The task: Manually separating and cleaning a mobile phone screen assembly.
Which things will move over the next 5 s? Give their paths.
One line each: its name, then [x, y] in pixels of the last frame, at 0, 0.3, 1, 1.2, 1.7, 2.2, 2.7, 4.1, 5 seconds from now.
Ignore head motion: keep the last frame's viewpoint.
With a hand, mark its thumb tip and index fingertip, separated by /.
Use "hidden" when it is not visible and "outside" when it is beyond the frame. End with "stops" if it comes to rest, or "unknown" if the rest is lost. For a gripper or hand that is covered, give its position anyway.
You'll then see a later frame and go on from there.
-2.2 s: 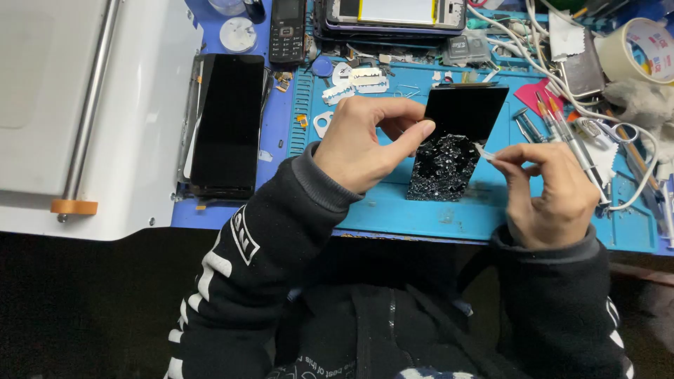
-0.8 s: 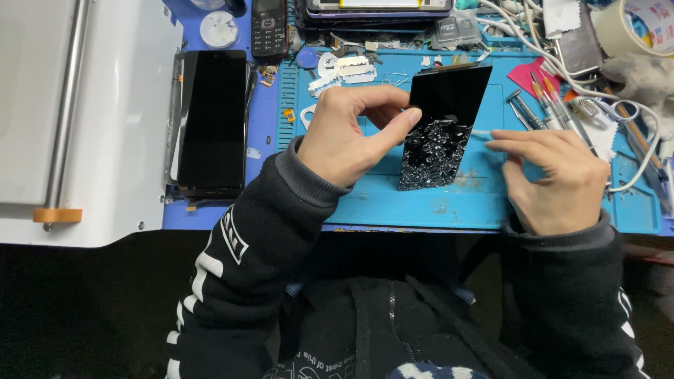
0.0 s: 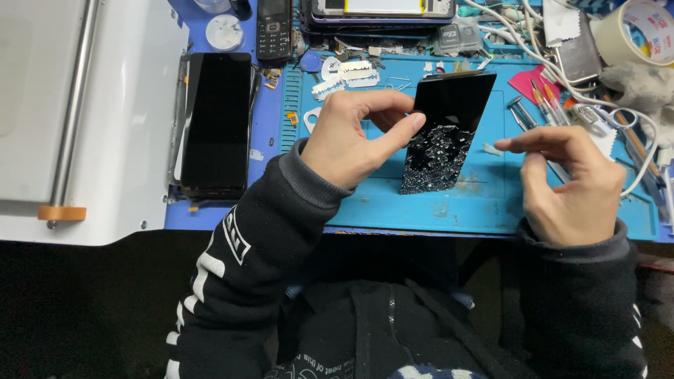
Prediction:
left hand: [419, 122]/[421, 117] [419, 124]/[423, 116] [429, 138]/[425, 130] [431, 146]/[413, 139] [437, 130]/[421, 129] [434, 150]/[428, 133] [440, 139]/[425, 131] [445, 141]/[420, 140] [439, 138]/[431, 123]
right hand: [529, 149]/[523, 138] [471, 136]/[474, 111] [444, 151]/[450, 112] [460, 132]/[445, 118] [444, 148]/[447, 111] [450, 136]/[454, 108] [447, 150]/[447, 120] [450, 149]/[445, 130] [453, 150]/[449, 129]

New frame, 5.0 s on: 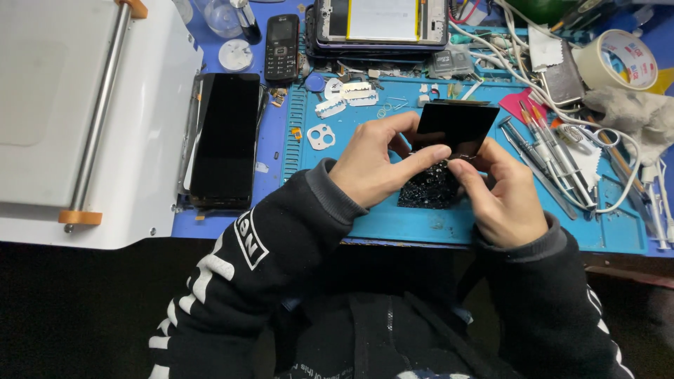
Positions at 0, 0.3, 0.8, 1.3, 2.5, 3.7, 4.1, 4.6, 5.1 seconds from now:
left hand: [442, 156]/[434, 143] [438, 163]/[435, 141] [439, 166]/[433, 149] [438, 170]/[431, 156] stops
right hand: [454, 168]/[449, 149] [452, 172]/[451, 153] [462, 169]/[461, 167] [470, 162]/[474, 161] [473, 164]/[471, 164] [467, 180]/[467, 170] [478, 160]/[475, 152] [464, 187]/[466, 171] [460, 164]/[461, 160]

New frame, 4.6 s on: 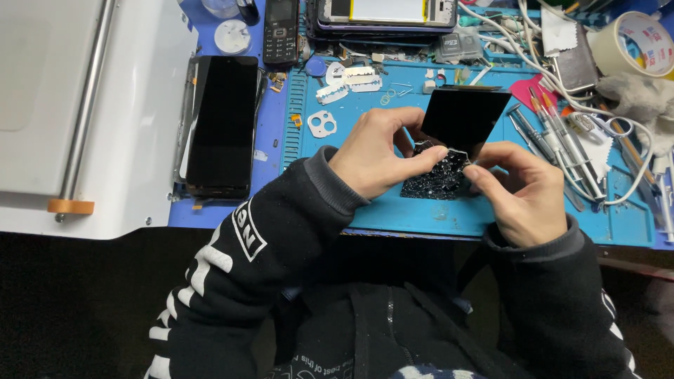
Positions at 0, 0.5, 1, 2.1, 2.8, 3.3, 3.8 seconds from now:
left hand: [442, 157]/[437, 141] [444, 158]/[437, 143] [444, 159]/[441, 142] [440, 140]/[430, 141] [433, 154]/[430, 142] [432, 139]/[428, 139] [427, 159]/[429, 145]
right hand: [470, 174]/[473, 158] [467, 150]/[468, 146] [475, 154]/[469, 143] [449, 155]/[453, 129] [452, 143]/[453, 129] [435, 158]/[452, 125] [435, 144]/[450, 125]

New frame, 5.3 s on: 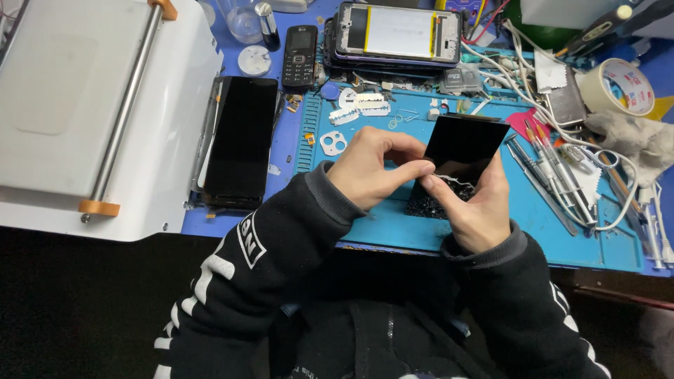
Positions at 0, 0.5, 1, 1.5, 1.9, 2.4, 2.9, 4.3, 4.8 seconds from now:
left hand: [426, 168]/[427, 159] [419, 179]/[430, 157] [425, 165]/[427, 159] [424, 191]/[436, 160] [424, 172]/[427, 161] [420, 189]/[432, 159] [420, 184]/[431, 162] [425, 183]/[417, 179] [423, 207]/[414, 180]
right hand: [424, 179]/[452, 142] [428, 167]/[455, 142] [425, 182]/[457, 132] [426, 170]/[457, 137] [426, 186]/[456, 140] [431, 179]/[459, 137] [431, 180]/[453, 144] [438, 195]/[449, 162] [431, 188]/[451, 154]

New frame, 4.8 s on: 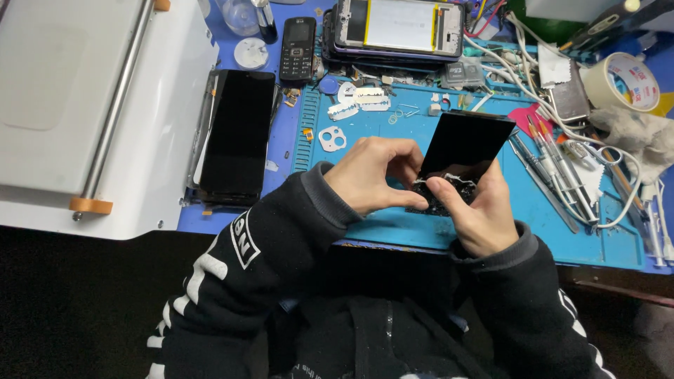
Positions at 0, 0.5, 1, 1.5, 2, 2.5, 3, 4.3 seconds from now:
left hand: [424, 204]/[415, 175] [424, 167]/[419, 173] [420, 186]/[413, 177] [427, 167]/[414, 175] [423, 202]/[417, 173] [419, 175]/[412, 174] [424, 207]/[416, 185] [420, 185]/[427, 170]

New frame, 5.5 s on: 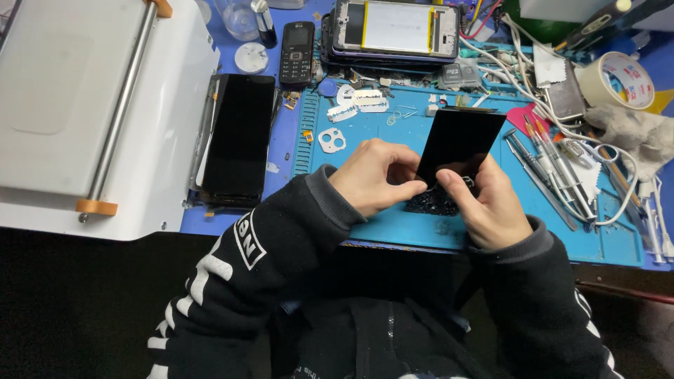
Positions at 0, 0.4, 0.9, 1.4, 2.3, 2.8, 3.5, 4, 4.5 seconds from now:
right hand: [443, 178]/[447, 156] [450, 183]/[447, 157] [447, 179]/[450, 154] [451, 188]/[446, 151] [434, 178]/[437, 164] [449, 182]/[442, 162] [452, 189]/[441, 162] [449, 185]/[443, 167] [452, 177]/[450, 172]

